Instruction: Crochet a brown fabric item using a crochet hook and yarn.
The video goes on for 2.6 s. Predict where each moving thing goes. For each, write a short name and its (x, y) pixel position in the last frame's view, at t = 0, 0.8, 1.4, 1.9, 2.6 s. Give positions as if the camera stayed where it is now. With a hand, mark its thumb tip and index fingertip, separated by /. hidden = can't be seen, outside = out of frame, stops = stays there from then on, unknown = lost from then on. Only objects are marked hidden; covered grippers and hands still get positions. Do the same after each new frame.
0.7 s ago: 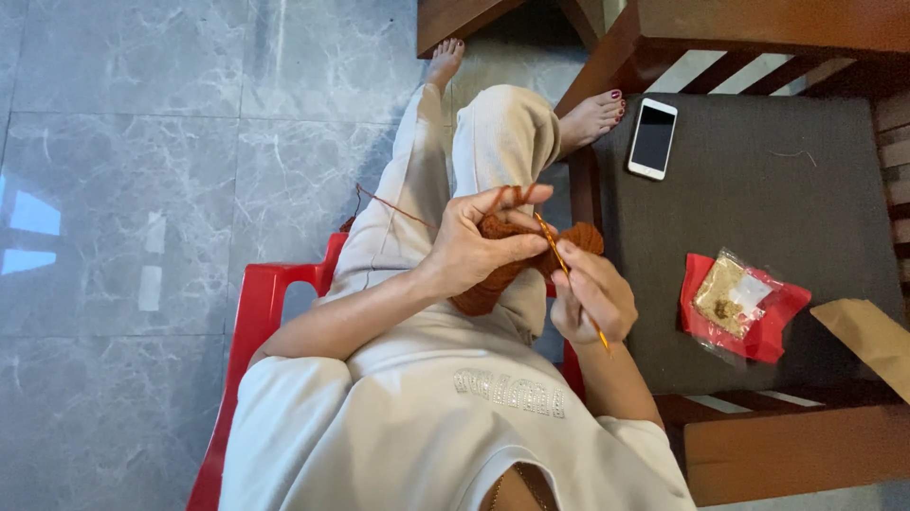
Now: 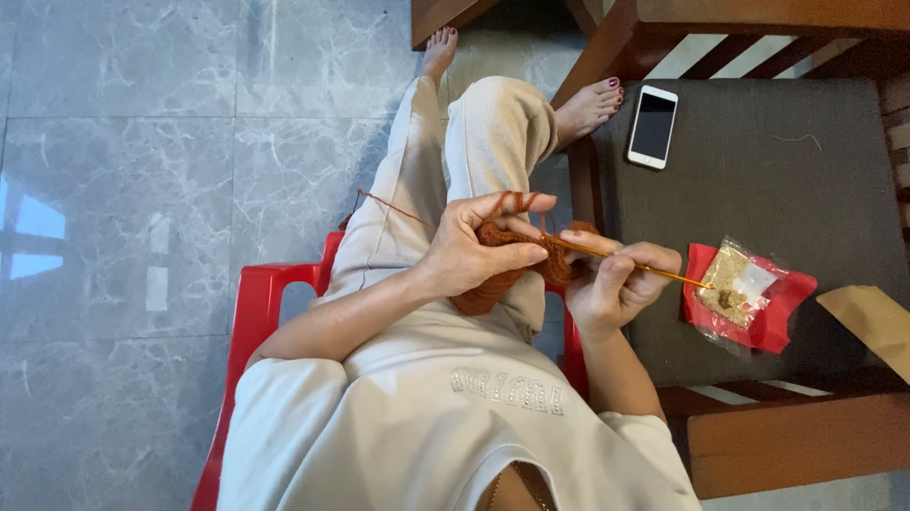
orange crochet hook: (630, 263) (626, 285) (618, 237) (611, 241) (588, 259)
left hand: (544, 254)/(546, 196) (537, 247)/(555, 213) (558, 233)/(568, 196) (569, 248)/(571, 206) (564, 225)/(543, 127)
right hand: (634, 262)/(626, 262) (613, 278)/(614, 280) (620, 234)/(618, 236) (596, 237)/(603, 240) (571, 238)/(583, 234)

